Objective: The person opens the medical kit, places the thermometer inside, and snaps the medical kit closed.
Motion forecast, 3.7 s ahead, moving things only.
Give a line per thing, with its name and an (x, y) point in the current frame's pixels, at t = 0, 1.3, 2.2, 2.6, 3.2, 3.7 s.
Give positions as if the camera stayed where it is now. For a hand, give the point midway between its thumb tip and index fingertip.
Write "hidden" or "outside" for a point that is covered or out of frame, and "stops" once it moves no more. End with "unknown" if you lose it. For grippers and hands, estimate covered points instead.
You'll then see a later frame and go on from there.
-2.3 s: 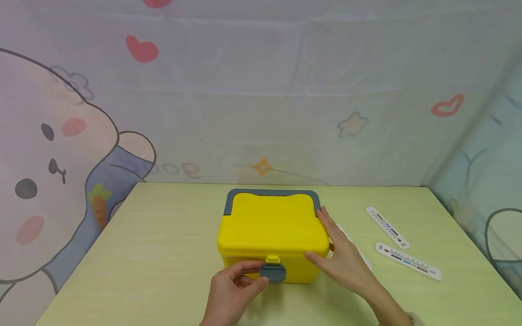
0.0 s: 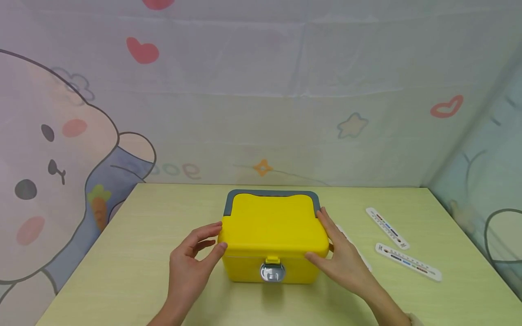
left hand: (225, 231) (231, 227) (231, 227) (230, 223) (227, 215) (225, 209)
right hand: (306, 227) (309, 226) (310, 228) (310, 225) (313, 217) (314, 211)

